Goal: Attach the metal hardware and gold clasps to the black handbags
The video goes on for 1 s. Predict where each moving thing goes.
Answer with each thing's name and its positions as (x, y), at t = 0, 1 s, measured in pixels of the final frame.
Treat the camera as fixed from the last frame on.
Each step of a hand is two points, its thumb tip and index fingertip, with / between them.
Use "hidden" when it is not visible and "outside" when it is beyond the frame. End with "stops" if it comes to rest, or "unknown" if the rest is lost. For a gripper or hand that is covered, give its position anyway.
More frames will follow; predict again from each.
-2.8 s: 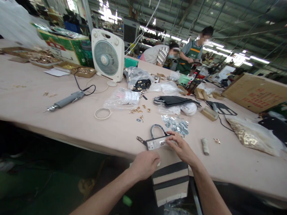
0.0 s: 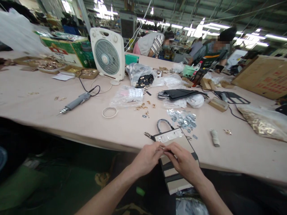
left hand: (163, 152)/(167, 149) (161, 155)/(163, 159)
right hand: (167, 153)/(164, 153) (161, 138)/(160, 141)

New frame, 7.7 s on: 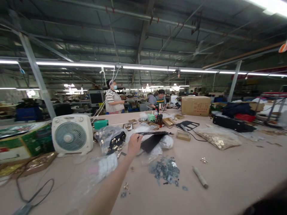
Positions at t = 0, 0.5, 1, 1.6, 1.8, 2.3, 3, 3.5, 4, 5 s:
black handbag with metal plate: (152, 140) (160, 193) outside outside outside outside outside stops
small gold clasp: hidden hidden hidden hidden hidden (125, 192) (134, 202) outside outside outside
left hand: (141, 136)/(141, 140) outside/(150, 214) unknown

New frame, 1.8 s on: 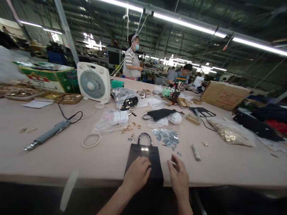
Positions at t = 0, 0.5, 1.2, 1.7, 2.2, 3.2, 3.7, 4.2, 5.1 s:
black handbag with metal plate: (145, 165) (137, 163) (139, 166) (139, 166) (139, 166) (139, 166) (139, 166) (141, 166) (143, 165)
small gold clasp: hidden (132, 137) (139, 145) (139, 153) (140, 153) (144, 159) (146, 161) (152, 156) (150, 148)
left hand: (149, 168)/(152, 167) (148, 169)/(148, 167) (141, 154)/(139, 145) (141, 154)/(143, 150) (141, 155)/(143, 150) (143, 163)/(147, 157) (145, 162)/(149, 155) (143, 159)/(143, 147) (141, 149)/(140, 148)
right hand: (169, 161)/(171, 155) (137, 138)/(134, 135) (142, 147)/(140, 145) (143, 158)/(140, 154) (144, 155)/(142, 153) (146, 157)/(145, 160) (151, 155)/(146, 159) (153, 157)/(154, 152) (150, 150)/(148, 146)

